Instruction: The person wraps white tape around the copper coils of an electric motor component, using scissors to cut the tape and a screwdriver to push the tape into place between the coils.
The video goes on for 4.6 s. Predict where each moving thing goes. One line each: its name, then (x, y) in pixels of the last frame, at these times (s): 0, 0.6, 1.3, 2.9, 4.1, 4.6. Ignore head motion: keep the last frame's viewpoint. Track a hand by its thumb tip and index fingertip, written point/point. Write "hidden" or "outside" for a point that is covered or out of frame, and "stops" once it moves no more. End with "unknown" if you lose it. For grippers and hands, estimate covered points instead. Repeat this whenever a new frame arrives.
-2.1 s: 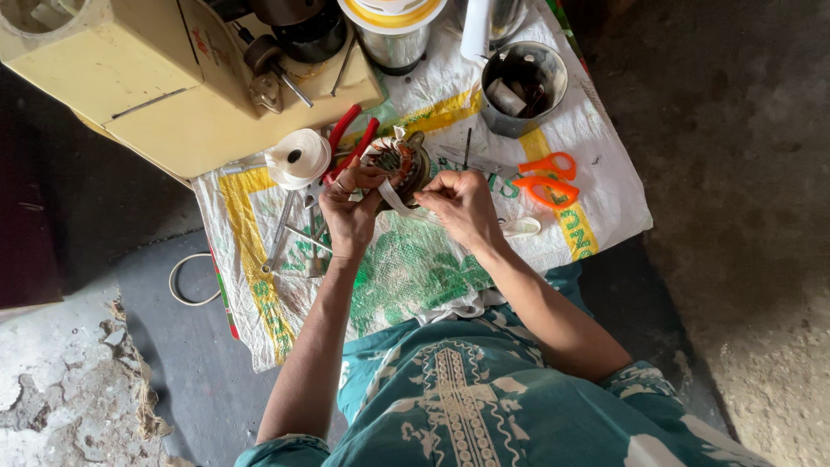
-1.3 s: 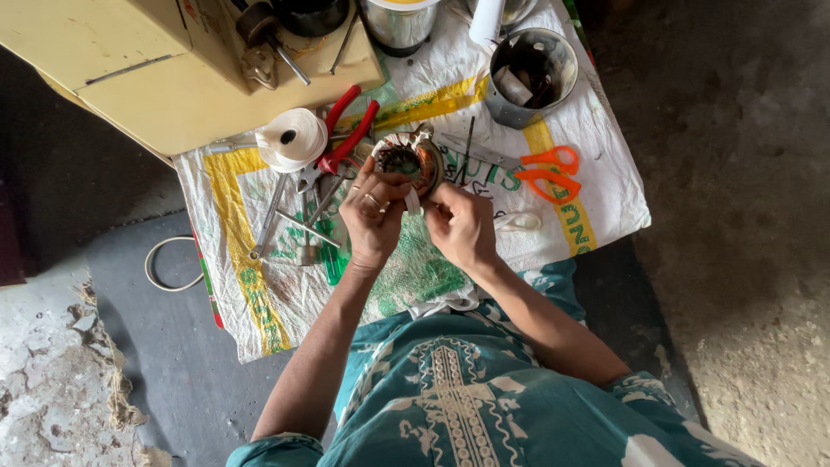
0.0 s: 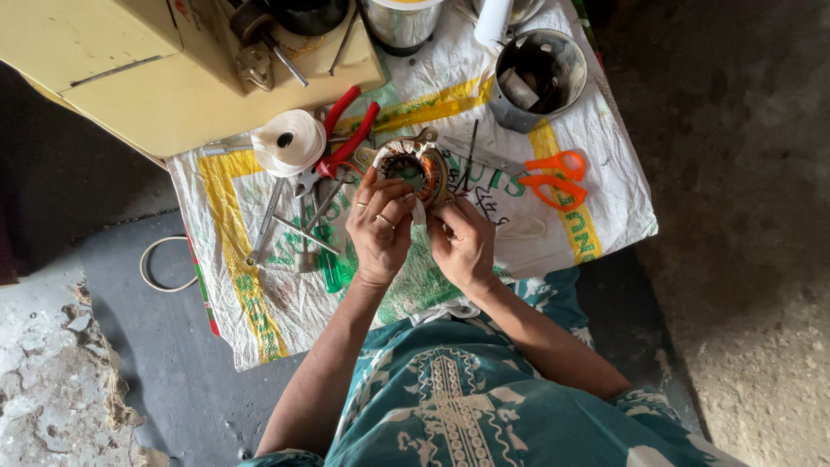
white tape strip: (419, 211) (418, 210) (419, 212) (449, 224) (508, 134) (460, 160)
right hand: (436, 216)/(432, 213) (426, 214)/(428, 211) (435, 218)/(433, 213) (416, 172)/(408, 167) (687, 25)/(687, 33) (423, 234)/(420, 222)

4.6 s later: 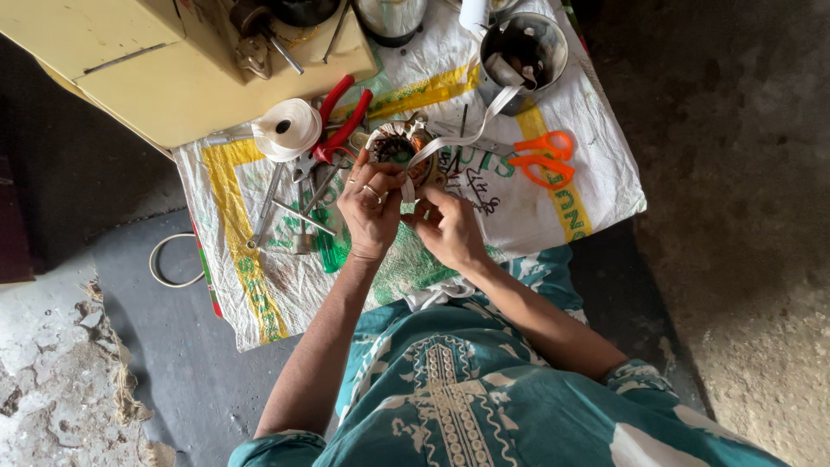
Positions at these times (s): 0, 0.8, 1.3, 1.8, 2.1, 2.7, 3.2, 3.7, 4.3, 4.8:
white tape strip: (447, 143) (431, 202) (416, 212) (415, 205) (415, 202) (411, 194) (409, 190) (411, 193) (417, 199) (403, 169)
right hand: (415, 218)/(412, 206) (446, 238)/(461, 228) (412, 257)/(441, 246) (440, 241)/(439, 227) (454, 209)/(455, 206) (433, 190)/(426, 177) (430, 186)/(431, 187) (429, 177)/(433, 184) (406, 147)/(401, 149) (376, 94)/(379, 100)

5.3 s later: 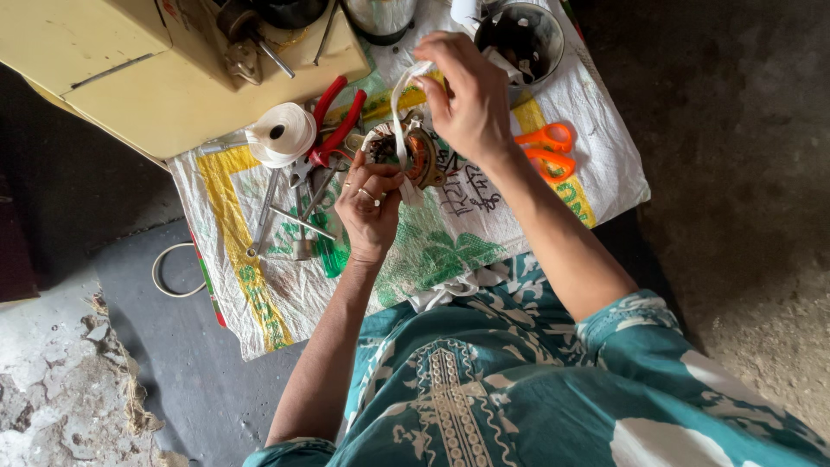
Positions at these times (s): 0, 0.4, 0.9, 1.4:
white tape strip: (398, 123) (403, 153) stops
right hand: (425, 65)/(422, 52) (429, 204)/(431, 192) (434, 190)/(434, 187) (429, 194)/(429, 182)

